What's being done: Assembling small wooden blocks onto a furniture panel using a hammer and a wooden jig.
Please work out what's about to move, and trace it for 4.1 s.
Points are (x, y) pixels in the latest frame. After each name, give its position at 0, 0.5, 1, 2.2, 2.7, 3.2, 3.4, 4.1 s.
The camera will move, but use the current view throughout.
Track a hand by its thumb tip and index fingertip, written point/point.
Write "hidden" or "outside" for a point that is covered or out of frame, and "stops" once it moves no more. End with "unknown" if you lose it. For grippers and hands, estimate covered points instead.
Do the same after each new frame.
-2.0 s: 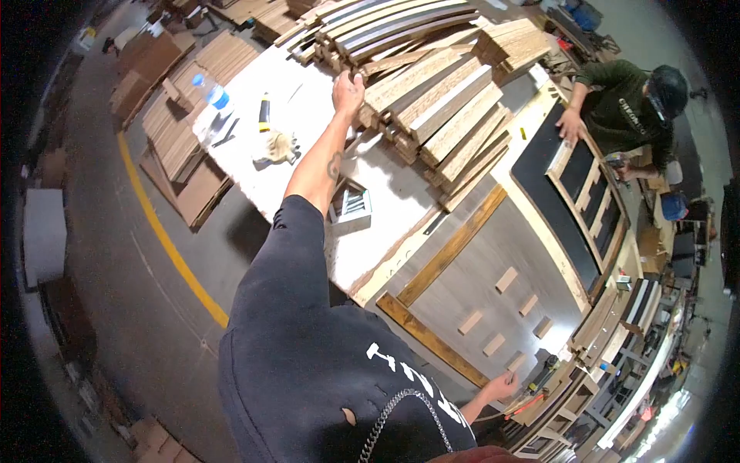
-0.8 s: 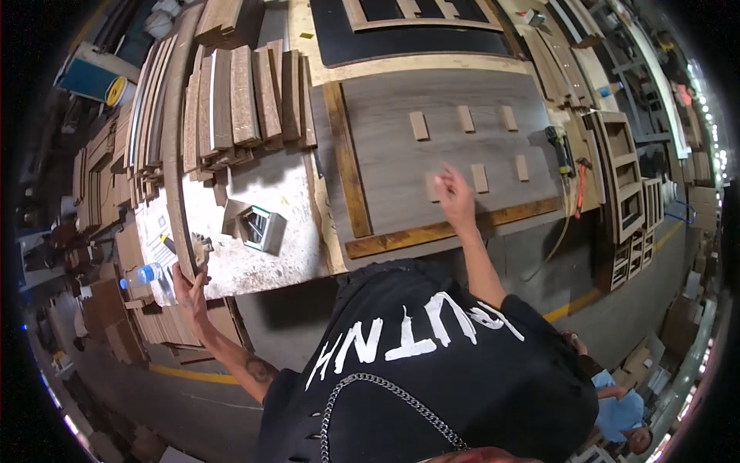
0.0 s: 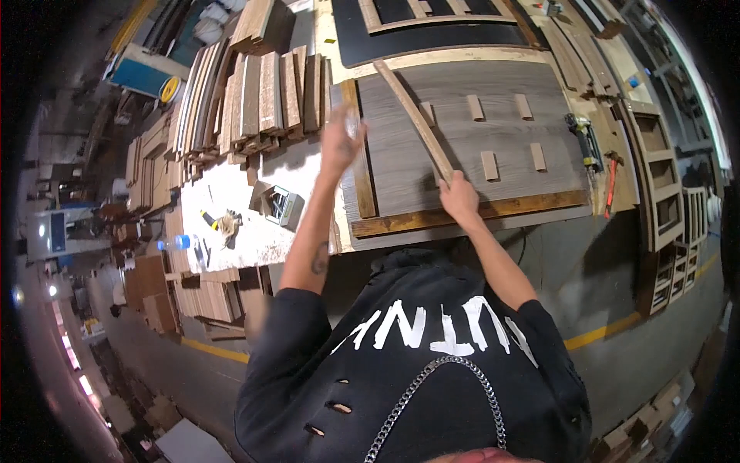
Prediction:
long wooden strip with dark veneer: (416, 118) (405, 116) (410, 123) (417, 131) stops
left hand: (365, 124)/(351, 102) (380, 194)/(376, 185) (423, 146)/(414, 125) (423, 176)/(411, 158) (422, 179)/(411, 164) (446, 181)/(414, 175) stops
right hand: (441, 182)/(454, 179) (415, 166)/(433, 160) (487, 230)/(491, 229) (502, 226)/(503, 224) (491, 173)/(491, 170) (483, 181)/(483, 181) (479, 178)/(480, 177) (427, 150)/(430, 150)

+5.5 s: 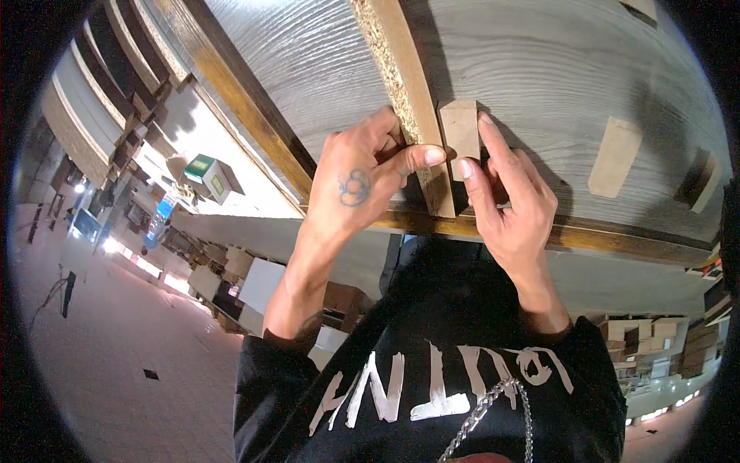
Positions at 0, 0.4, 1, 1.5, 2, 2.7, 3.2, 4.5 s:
long wooden strip with dark veneer: (405, 75) (404, 59) (401, 38) (397, 42) (401, 37) (404, 35) (406, 40) (407, 22)
left hand: (441, 152)/(413, 147) (453, 152)/(408, 142) (459, 152)/(405, 154) (428, 154)/(400, 159) (425, 151)/(415, 138) (446, 142)/(398, 64) (437, 144)/(391, 76) (401, 101)/(404, 90)
right hand: (464, 166)/(482, 117) (465, 163)/(484, 115) (473, 159)/(489, 124) (477, 161)/(490, 127) (477, 159)/(490, 127) (475, 162)/(489, 128) (504, 163)/(505, 136) (542, 147)/(531, 123)

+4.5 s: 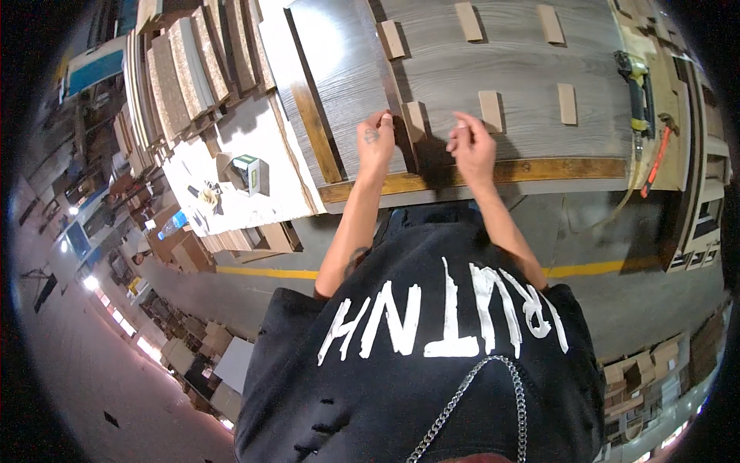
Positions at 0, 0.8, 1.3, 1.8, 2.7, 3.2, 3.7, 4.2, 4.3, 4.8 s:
long wooden strip with dark veneer: (391, 79) (376, 59) (373, 57) (380, 56) (386, 60) (386, 59) (386, 58) (388, 59) (385, 62) (381, 55)
claw hammer with orange handle: (660, 153) (660, 153) (660, 153) (664, 146) (538, 81) (436, 68) (436, 68) (436, 70) (441, 69) (469, 99)
left hand: (387, 115)/(388, 115) (388, 92)/(381, 93) (380, 58)/(352, 64) (384, 49)/(379, 57) (379, 53)/(372, 43) stops
right hand: (458, 125)/(451, 117) (587, 146)/(583, 135) (614, 126)/(613, 118) (656, 146)/(661, 147) (530, 67)/(524, 74) (428, 58)/(426, 73) (433, 54)/(430, 70) (428, 58)/(427, 74) (435, 56)/(435, 72) (464, 87)/(462, 101)

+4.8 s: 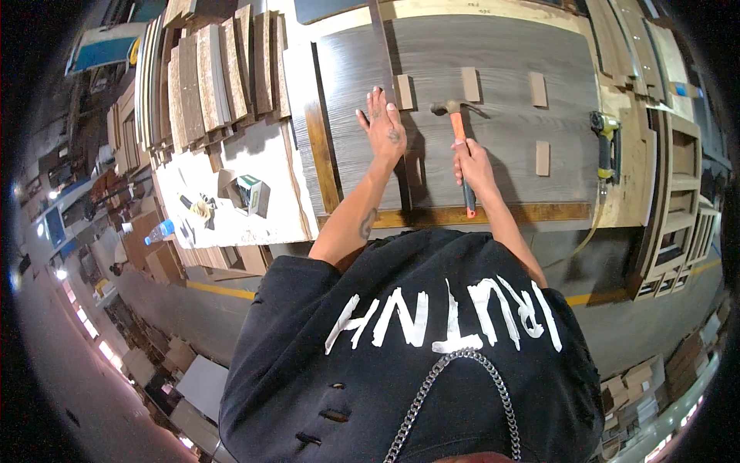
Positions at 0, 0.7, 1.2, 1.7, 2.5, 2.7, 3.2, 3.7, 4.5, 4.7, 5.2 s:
long wooden strip with dark veneer: (391, 102) (396, 108) (398, 117) (398, 115) (396, 119) (398, 119) (394, 120) (393, 111) (383, 96) (381, 97) (378, 99)
claw hammer with orange handle: (461, 150) (468, 183) (460, 208) (453, 214) (442, 199) (458, 194) (451, 191) (482, 202) (536, 202) stops
left hand: (391, 105)/(381, 91) (394, 107)/(383, 91) (399, 161)/(394, 161) (403, 170)/(392, 157) (408, 175)/(396, 171) (409, 174)/(396, 171) (406, 169)/(393, 172) (406, 156)/(391, 157) (392, 149)/(381, 155) (394, 152)/(381, 160) (385, 150)/(372, 156)
right hand: (459, 140)/(454, 151) (466, 172)/(459, 178) (453, 199)/(452, 205) (446, 206)/(445, 213) (449, 185)/(444, 195) (450, 181)/(444, 192) (446, 181)/(440, 192) (474, 191)/(471, 202) (527, 189)/(525, 201) stops

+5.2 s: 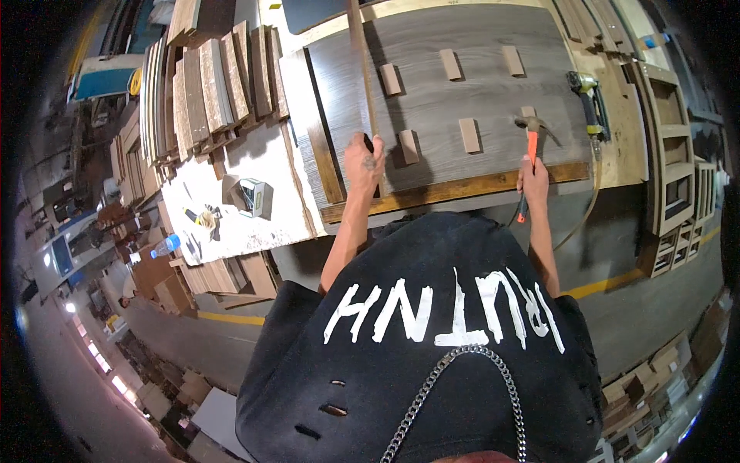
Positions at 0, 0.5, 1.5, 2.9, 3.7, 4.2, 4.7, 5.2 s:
long wooden strip with dark veneer: (367, 90) (436, 84) stops
claw hammer with orange handle: (530, 162) (527, 161) (527, 160) (503, 132) (487, 111) (483, 104) (476, 107) (478, 99)
left hand: (379, 136)/(368, 145) (452, 122)/(437, 128) (447, 122)/(431, 128) (449, 115)/(436, 120) (455, 129)/(440, 118) stops
right hand: (526, 156)/(526, 170) (522, 155)/(522, 168) (521, 156)/(515, 164) (497, 124)/(497, 130) (480, 101)/(480, 110) (473, 94)/(476, 104) (471, 96)/(474, 106) (472, 89)/(475, 99)

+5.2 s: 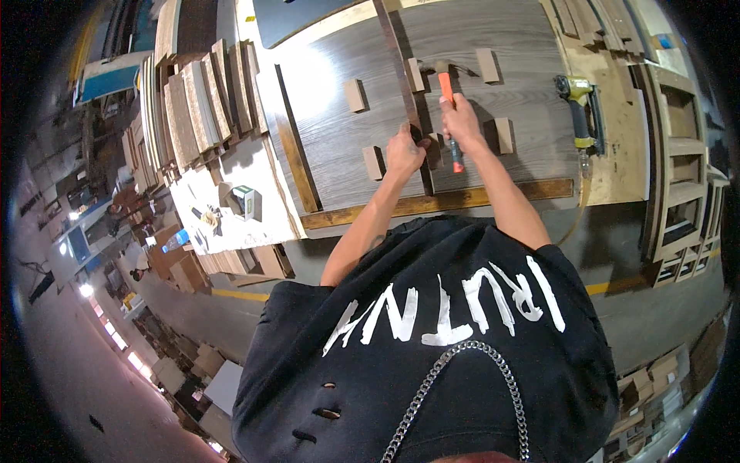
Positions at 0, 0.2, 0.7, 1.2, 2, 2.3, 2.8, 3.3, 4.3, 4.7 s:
claw hammer with orange handle: (449, 109) (447, 106) (468, 120) (473, 124) (482, 127) (482, 127) (482, 127) (482, 127) (479, 117) (453, 94)
left hand: (424, 144)/(410, 132) (423, 144)/(409, 131) (407, 84)/(388, 84) (409, 100)/(391, 85) (348, 187)/(354, 178) (348, 181)/(353, 173) (366, 161)/(370, 154) (425, 122)/(400, 103) (426, 151)/(418, 151) (426, 151)/(419, 149)
right hand: (444, 97)/(447, 107) (443, 92)/(447, 102) (460, 112)/(463, 120) (467, 116)/(470, 125) (425, 176)/(445, 166) (424, 177)/(441, 169) (425, 175)/(441, 167) (443, 178)/(453, 174) (465, 103)/(470, 106) (450, 75)/(446, 85)

